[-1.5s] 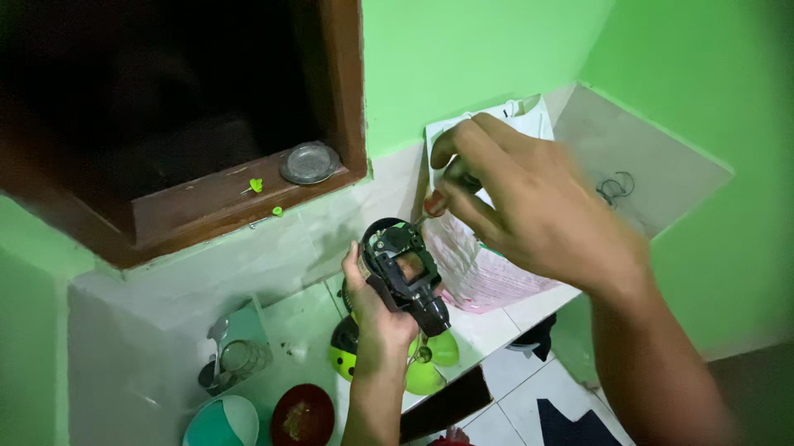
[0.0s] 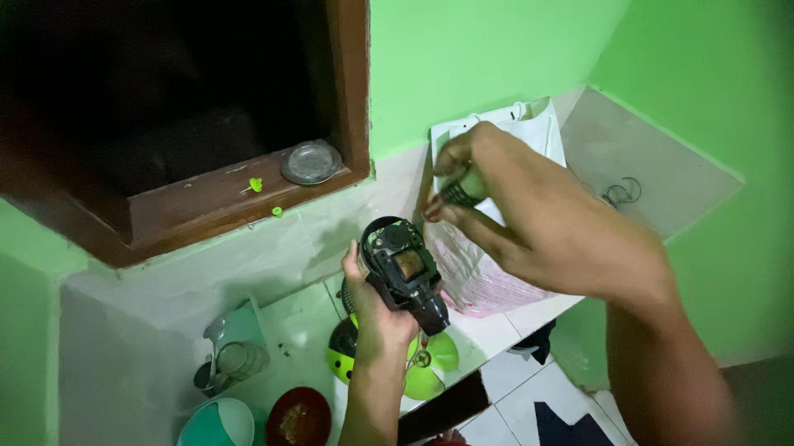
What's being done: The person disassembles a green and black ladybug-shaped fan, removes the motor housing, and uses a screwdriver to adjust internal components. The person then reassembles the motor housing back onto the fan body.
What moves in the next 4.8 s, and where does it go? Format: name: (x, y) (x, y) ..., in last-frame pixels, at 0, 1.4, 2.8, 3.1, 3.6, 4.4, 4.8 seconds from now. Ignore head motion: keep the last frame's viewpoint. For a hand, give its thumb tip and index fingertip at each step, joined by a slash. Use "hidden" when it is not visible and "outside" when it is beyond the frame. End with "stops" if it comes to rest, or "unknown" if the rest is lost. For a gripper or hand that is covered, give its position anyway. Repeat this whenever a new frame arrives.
right hand: (441, 213)/(454, 162) (454, 199)/(457, 166) (455, 183)/(472, 154) (446, 181)/(469, 154) (444, 193)/(452, 161) (438, 191)/(465, 154) (453, 189)/(475, 158)

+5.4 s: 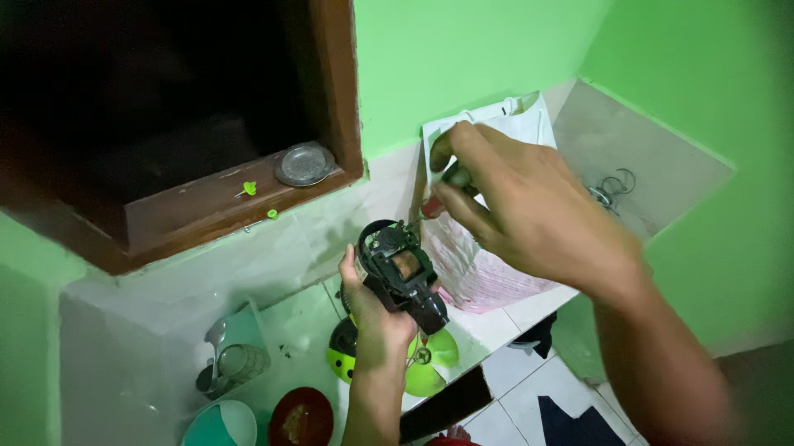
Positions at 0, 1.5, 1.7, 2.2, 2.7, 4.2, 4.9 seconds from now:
black fan motor housing: (402, 274) (403, 274) (406, 275) (403, 273) (401, 271) (398, 268) (377, 263)
stars-and-stripes screwdriver: (437, 203) (442, 201) (451, 202) (443, 202) (433, 196) (450, 149) (392, 185)
left hand: (344, 249)/(397, 237) (348, 250)/(401, 239) (350, 248)/(404, 240) (348, 249)/(399, 237) (342, 247)/(398, 236) (337, 248)/(396, 236) (315, 251)/(362, 223)
right hand: (429, 188)/(445, 158) (438, 197)/(456, 162) (437, 192)/(449, 160) (442, 199)/(433, 156) (436, 184)/(451, 144) (463, 93)/(467, 89) (376, 223)/(379, 194)

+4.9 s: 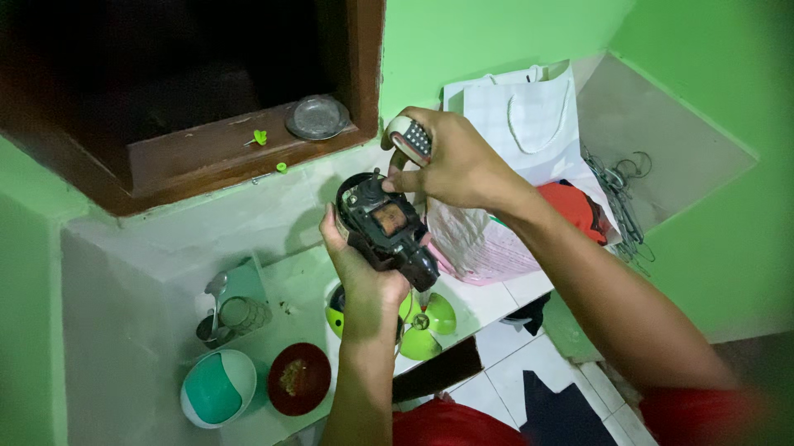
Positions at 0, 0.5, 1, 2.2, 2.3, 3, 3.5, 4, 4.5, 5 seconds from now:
black fan motor housing: (386, 228) (384, 230) (386, 230) (386, 232) (386, 232) (383, 234) (384, 234) (381, 235) (376, 234) (358, 234)
stars-and-stripes screwdriver: (412, 146) (396, 159) (400, 153) (404, 156) (403, 155) (399, 156) (398, 162) (398, 161) (390, 163) (370, 164)
left hand: (324, 211)/(374, 187) (322, 212)/(375, 191) (324, 213)/(375, 195) (325, 215)/(379, 198) (324, 213)/(380, 196) (322, 216)/(377, 197) (321, 217)/(376, 199) (320, 218)/(374, 199) (313, 219)/(368, 199) (298, 218)/(349, 199)
right hand: (391, 185)/(397, 154) (386, 180)/(386, 153) (392, 183)/(391, 149) (396, 186)/(392, 152) (397, 183)/(387, 148) (384, 189)/(391, 155) (384, 193)/(389, 160) (380, 191)/(385, 156) (374, 192)/(382, 163) (356, 188)/(360, 164)

